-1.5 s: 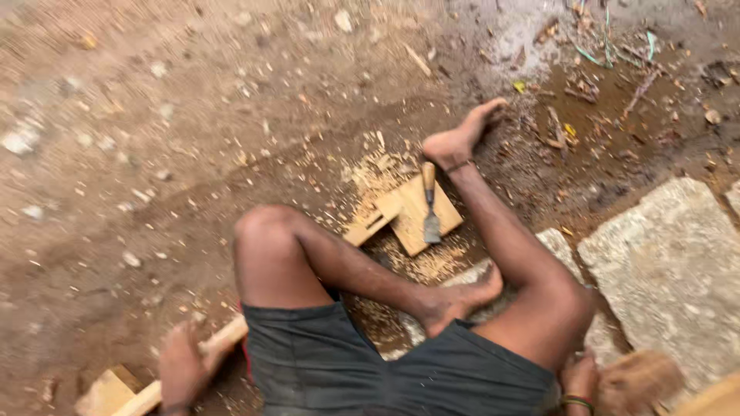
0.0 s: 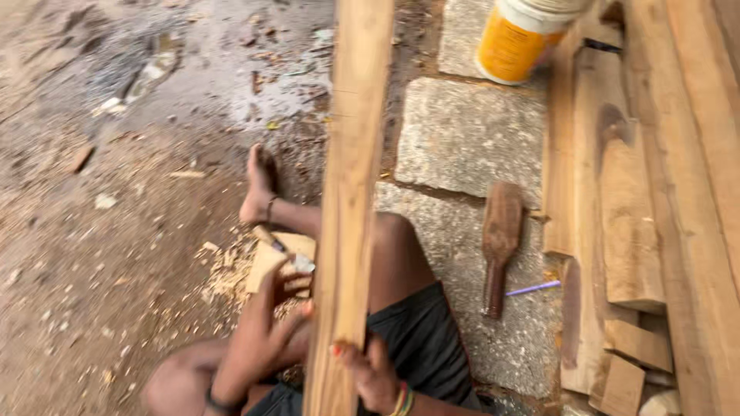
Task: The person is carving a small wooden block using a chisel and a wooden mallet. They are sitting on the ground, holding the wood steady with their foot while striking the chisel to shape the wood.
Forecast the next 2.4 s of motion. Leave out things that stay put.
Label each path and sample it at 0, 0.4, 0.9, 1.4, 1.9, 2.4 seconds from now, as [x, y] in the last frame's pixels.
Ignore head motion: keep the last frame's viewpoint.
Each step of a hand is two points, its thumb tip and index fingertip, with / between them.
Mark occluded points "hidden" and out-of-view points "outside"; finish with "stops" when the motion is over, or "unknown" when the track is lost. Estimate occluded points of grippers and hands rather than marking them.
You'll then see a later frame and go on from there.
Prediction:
long wooden plank: [349, 208] [472, 238] [486, 219] [511, 201] [519, 153] [413, 190]
left hand: [312, 302]/[292, 254] [320, 291]/[305, 257] [351, 262]/[332, 240] [359, 261]/[342, 244] [361, 255]/[345, 245] [376, 233]/[362, 227]
right hand: [342, 349]/[337, 337] [456, 263]/[439, 254] [494, 208]/[486, 209] [530, 169]/[523, 170] [542, 121]/[522, 116] [421, 176]/[416, 177]

